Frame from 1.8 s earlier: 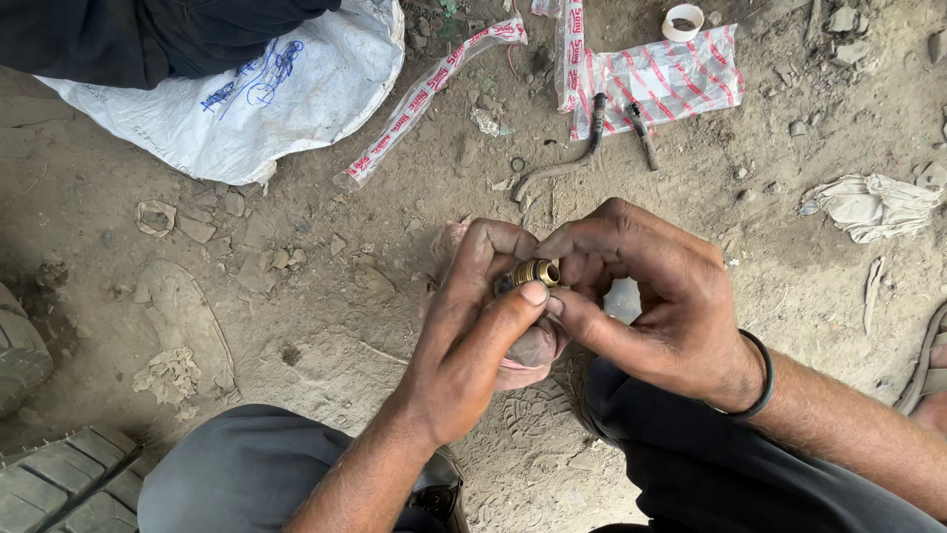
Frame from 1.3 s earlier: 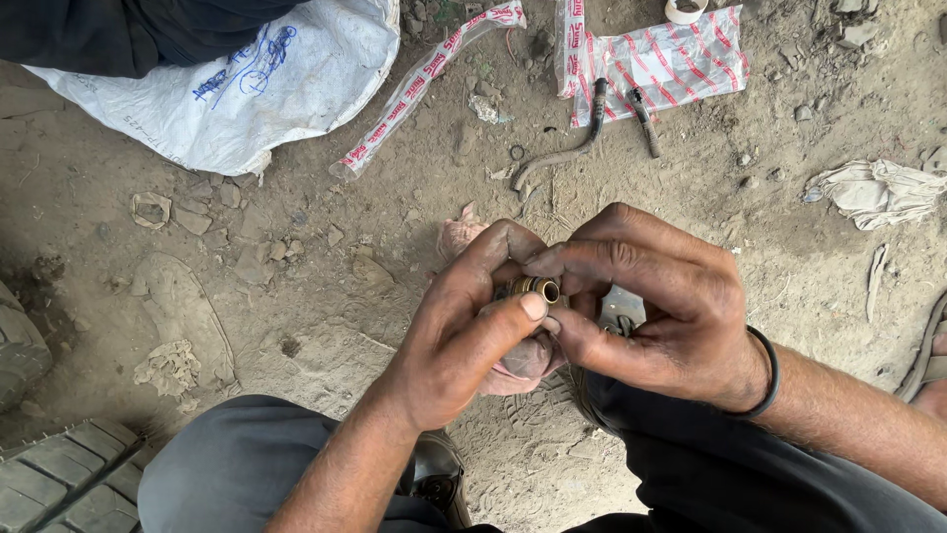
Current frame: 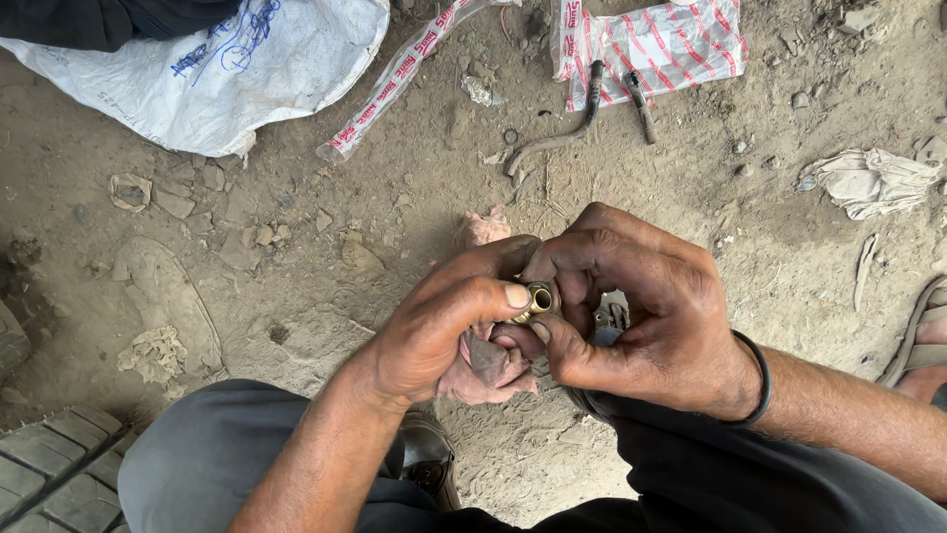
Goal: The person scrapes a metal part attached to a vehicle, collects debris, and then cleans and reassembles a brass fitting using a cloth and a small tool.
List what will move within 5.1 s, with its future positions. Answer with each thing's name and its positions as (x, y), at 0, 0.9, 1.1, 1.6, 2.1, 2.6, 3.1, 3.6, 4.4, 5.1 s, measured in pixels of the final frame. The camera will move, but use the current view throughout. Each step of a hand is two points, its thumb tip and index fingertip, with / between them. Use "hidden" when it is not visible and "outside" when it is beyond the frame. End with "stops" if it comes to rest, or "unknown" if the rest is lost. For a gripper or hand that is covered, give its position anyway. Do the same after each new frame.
brass elbow fitting: (533, 299) (517, 271) (517, 281) (525, 290) (525, 270) (519, 243) (529, 251) (548, 266) (517, 237) (546, 278)
dirty pink cloth: (488, 366) (518, 337) (508, 347) (504, 347) (508, 331) (502, 314) (436, 244) (524, 333) (504, 318) (467, 222)
left hand: (509, 298)/(558, 289) (521, 273)/(523, 266) (512, 283)/(524, 271) (517, 282)/(528, 289) (506, 274)/(531, 266) (524, 247)/(539, 227) (527, 252)/(533, 238) (510, 242)/(520, 245) (493, 245)/(509, 219) (537, 294)/(535, 257)
right hand: (539, 321)/(539, 265) (546, 292)/(528, 241) (545, 300)/(524, 248) (566, 301)/(551, 279) (562, 283)/(540, 247) (630, 210)/(600, 235) (568, 250)/(555, 296) (545, 291)/(584, 260) (602, 238)/(579, 250) (564, 299)/(540, 289)

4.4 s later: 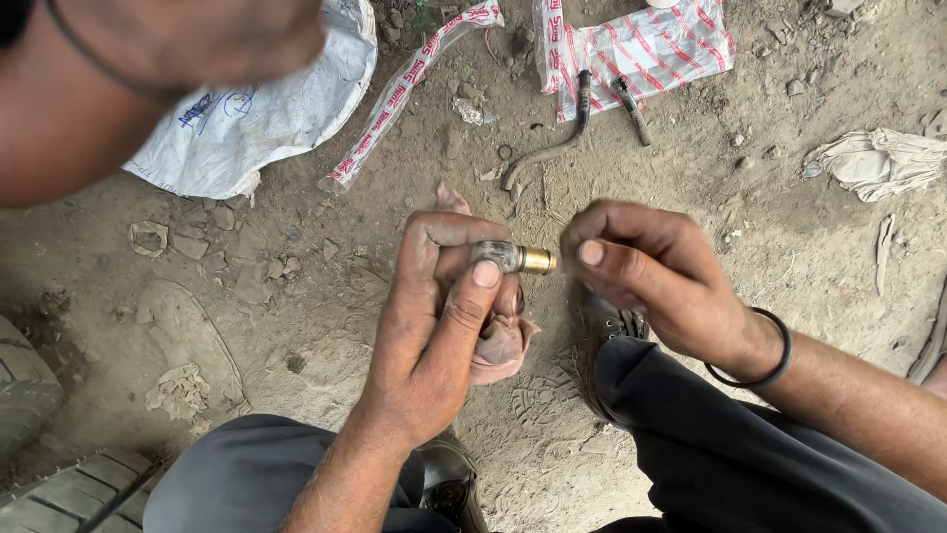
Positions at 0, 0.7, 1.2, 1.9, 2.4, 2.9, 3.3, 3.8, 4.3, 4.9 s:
brass elbow fitting: (506, 258) (540, 294) (559, 325) (562, 287) (515, 241) (522, 303) (526, 289) (530, 271) (535, 253) (548, 262)
dirty pink cloth: (500, 338) (458, 246) (471, 263) (476, 261) (548, 334) (550, 248) (552, 234) (523, 241) (584, 253) (574, 253)
left hand: (482, 267)/(497, 241) (532, 311)/(528, 274) (563, 334)/(549, 311) (561, 304)/(549, 278) (501, 258)/(501, 229) (531, 272)/(535, 252) (539, 265)/(544, 255) (588, 321)/(593, 305) (499, 254)/(514, 240) (545, 273)/(548, 254)
right hand: (591, 251)/(571, 263) (560, 313)/(537, 304) (591, 346)/(574, 322) (587, 235)/(568, 283) (582, 349)/(579, 335) (571, 286)/(569, 225) (567, 263)/(525, 238) (558, 250)/(537, 280) (607, 253)/(573, 200) (593, 261)/(548, 217)

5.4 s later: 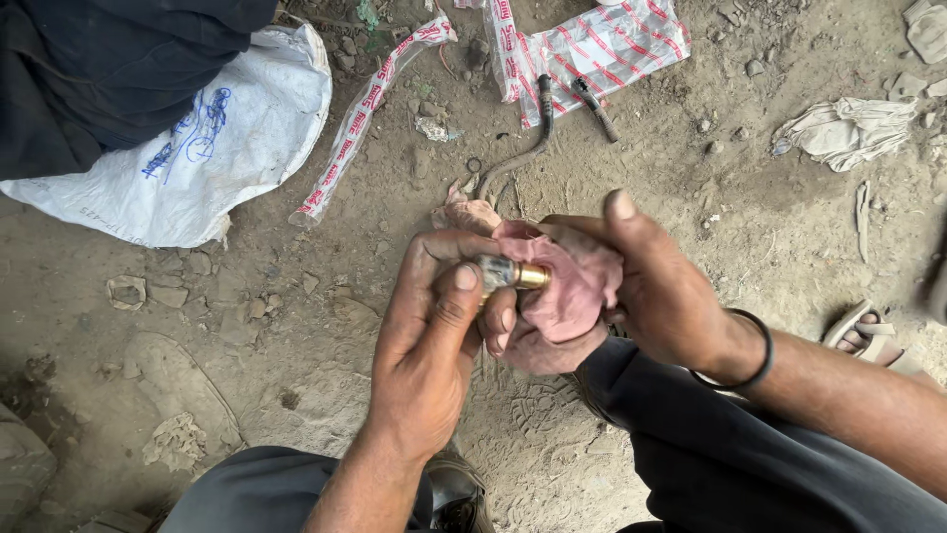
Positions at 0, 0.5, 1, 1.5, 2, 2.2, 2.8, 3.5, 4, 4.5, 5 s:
brass elbow fitting: (506, 274) (514, 289) (511, 314) (527, 309) (508, 279) (504, 300) (523, 326) (497, 319) (515, 323) (523, 290) (516, 287)
dirty pink cloth: (559, 293) (496, 246) (473, 245) (464, 247) (461, 252) (458, 256) (461, 263) (448, 258) (451, 258) (457, 247) (457, 245)
left hand: (463, 274)/(492, 256) (497, 288)/(506, 279) (501, 297)/(497, 289) (507, 280)/(515, 288) (511, 285)/(504, 291) (490, 275)/(517, 302) (507, 297)/(547, 310) (474, 284)/(514, 286) (501, 278)/(519, 316) (517, 286)/(509, 280) (487, 269)/(502, 287)
right hand: (617, 202)/(520, 248) (543, 286)/(530, 274) (532, 270)/(517, 296) (539, 245)/(523, 273) (519, 249)/(524, 298) (513, 282)/(541, 300) (532, 256)/(567, 278) (546, 285)/(512, 257) (541, 306)/(528, 270) (544, 290)/(532, 286) (538, 288)/(541, 291)

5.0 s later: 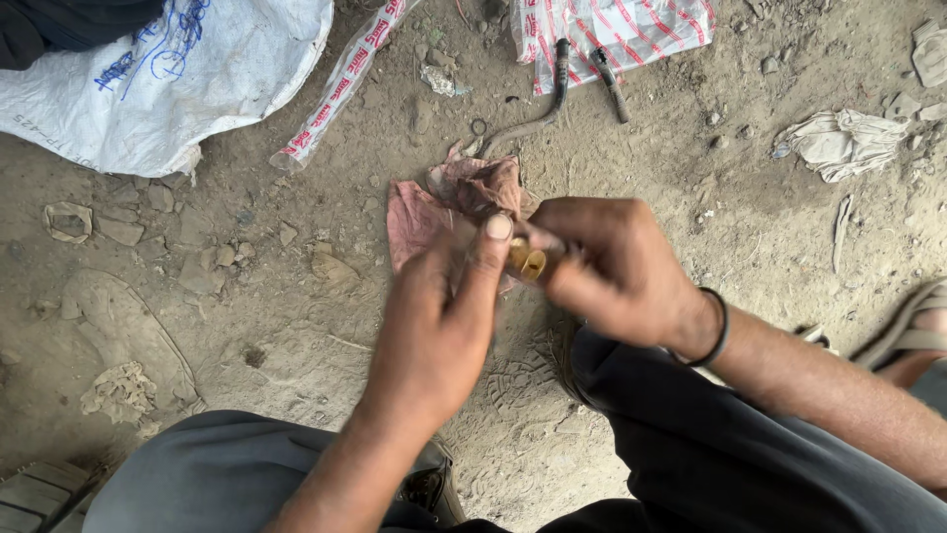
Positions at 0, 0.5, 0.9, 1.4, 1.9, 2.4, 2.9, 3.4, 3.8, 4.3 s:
brass elbow fitting: (522, 259) (502, 230) (497, 229) (533, 279) (501, 235) (475, 225) (470, 224) (482, 227) stops
dirty pink cloth: (462, 207) (465, 199) (468, 199) (549, 308) (516, 269) (473, 270) (477, 291) (478, 292) (485, 299) (472, 285)
threaded brass hex nut: hidden hidden hidden hidden hidden hidden (548, 223) (548, 232) (544, 225) (524, 220)
left hand: (499, 236)/(508, 257) (504, 238)/(492, 250) (501, 238)/(489, 248) (518, 243)/(506, 230) (458, 209)/(488, 195) (431, 212)/(470, 233) (422, 204)/(458, 211) (433, 206)/(462, 219) (436, 207)/(466, 231) (434, 212)/(463, 229)
right hand: (545, 262)/(545, 266) (542, 282)/(528, 280) (534, 278)/(517, 272) (533, 256)/(527, 290) (549, 239)/(513, 269) (522, 325)/(489, 297) (574, 229)/(521, 207) (573, 202)/(525, 216) (575, 226)/(521, 208) (558, 205)/(514, 217)

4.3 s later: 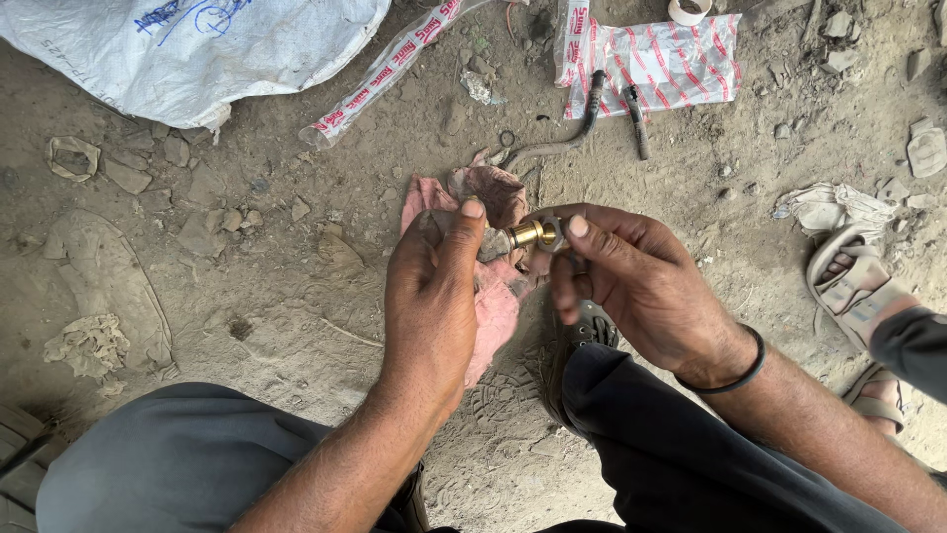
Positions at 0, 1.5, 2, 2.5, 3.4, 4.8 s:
brass elbow fitting: (507, 240) (530, 231) (549, 237) (544, 249) (540, 267) (564, 261)
dirty pink cloth: (491, 289) (429, 215) (448, 217) (445, 215) (441, 215) (453, 214)
threaded brass hex nut: (550, 234) (579, 233) (570, 244) (642, 271) (644, 294) (632, 279)
left hand: (469, 212)/(490, 233) (519, 228)/(513, 223) (545, 257)/(540, 223) (540, 272)/(541, 237) (557, 289)/(547, 244) (548, 290)/(551, 259)
right hand: (587, 225)/(540, 230) (582, 258)/(563, 213) (592, 242)/(563, 237) (575, 264)/(578, 227) (575, 274)/(587, 239) (568, 278)/(559, 243)

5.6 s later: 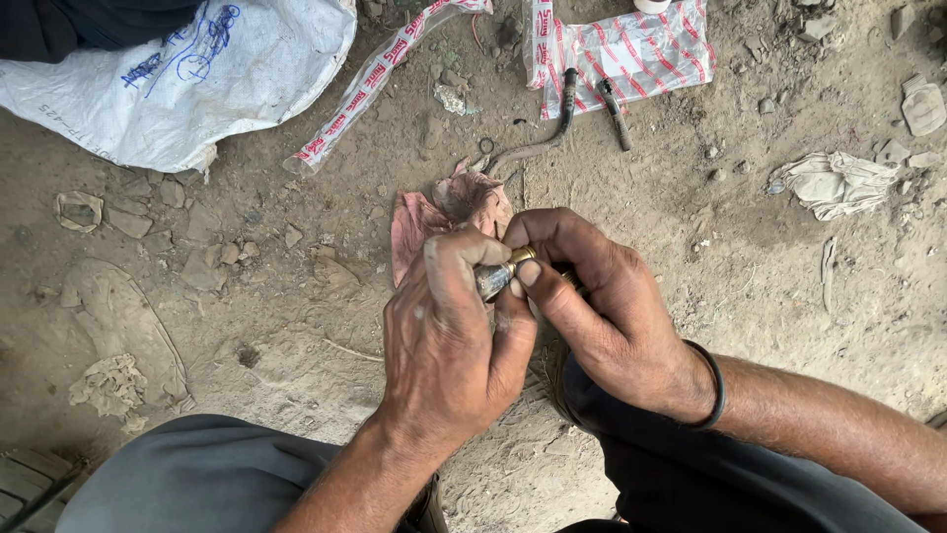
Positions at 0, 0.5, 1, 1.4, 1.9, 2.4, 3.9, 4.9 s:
brass elbow fitting: (500, 275) (496, 279) (499, 285) (499, 290) (485, 282) (493, 263) (520, 280) (502, 282)
dirty pink cloth: (447, 215) (445, 212) (444, 210) (445, 209) (445, 208) (453, 232) (425, 235) (422, 233)
threaded brass hex nut: hidden hidden hidden hidden hidden (591, 273) (610, 299) (608, 307)
left hand: (517, 288)/(487, 246) (521, 289)/(485, 244) (530, 296)/(497, 253) (528, 298)/(496, 249) (533, 289)/(497, 265) (474, 257)/(496, 240) (536, 287)/(523, 277) (532, 282)/(521, 266)
right hand: (535, 272)/(512, 242) (530, 271)/(503, 248) (541, 252)/(505, 259) (541, 250)/(514, 247) (538, 253)/(508, 260) (530, 288)/(513, 246) (555, 279)/(550, 248) (548, 288)/(542, 249)

